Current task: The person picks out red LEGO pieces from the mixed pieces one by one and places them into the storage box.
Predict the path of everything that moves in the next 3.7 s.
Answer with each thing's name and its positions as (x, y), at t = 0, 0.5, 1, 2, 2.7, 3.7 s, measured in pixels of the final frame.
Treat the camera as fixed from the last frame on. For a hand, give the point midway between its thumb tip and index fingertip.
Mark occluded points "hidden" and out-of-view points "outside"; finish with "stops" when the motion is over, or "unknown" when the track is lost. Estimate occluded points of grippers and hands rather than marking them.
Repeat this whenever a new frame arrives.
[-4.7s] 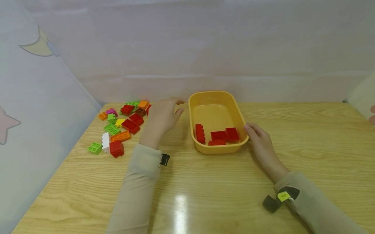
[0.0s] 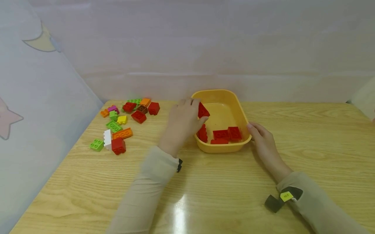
long red brick: (202, 110) (216, 122) (216, 126) (211, 126) stops
left hand: (208, 109) (222, 121) (222, 125) (216, 115) (186, 104) (151, 109)

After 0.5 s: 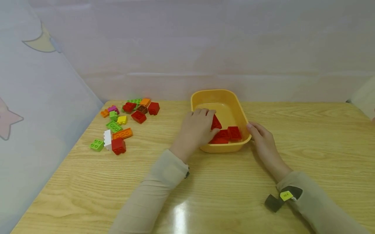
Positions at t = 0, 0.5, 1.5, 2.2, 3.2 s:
left hand: (221, 121) (222, 124) (216, 115) (186, 104) (151, 109)

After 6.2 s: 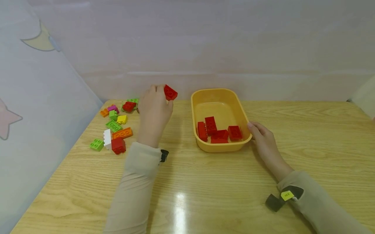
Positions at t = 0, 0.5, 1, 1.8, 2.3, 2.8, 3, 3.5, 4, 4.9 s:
red rectangular brick: (170, 93) (192, 98) (210, 110) (216, 121) (217, 121) (214, 120) (214, 120) (210, 118) stops
left hand: (172, 93) (194, 98) (210, 110) (218, 121) (218, 121) (218, 123) (218, 122) (214, 116) (197, 108) (168, 105)

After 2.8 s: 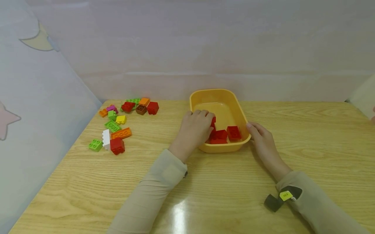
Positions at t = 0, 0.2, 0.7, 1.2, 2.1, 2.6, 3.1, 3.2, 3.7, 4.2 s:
left hand: (217, 123) (217, 122) (213, 116) (196, 108) (167, 105) (160, 108) (162, 112) stops

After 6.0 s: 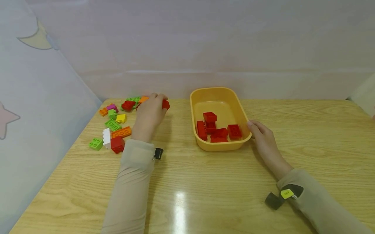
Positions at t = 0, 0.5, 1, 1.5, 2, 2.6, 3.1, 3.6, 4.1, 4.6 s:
red square brick: (165, 105) (176, 100) (193, 104) (209, 109) (217, 121) (218, 127) (218, 128) stops
left hand: (170, 104) (180, 100) (196, 104) (212, 110) (221, 123) (223, 128) (224, 127) (226, 125) (230, 121) (225, 116)

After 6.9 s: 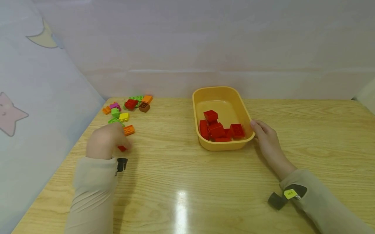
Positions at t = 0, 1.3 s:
tall red brick: (122, 147) (131, 127)
left hand: (129, 146) (131, 132)

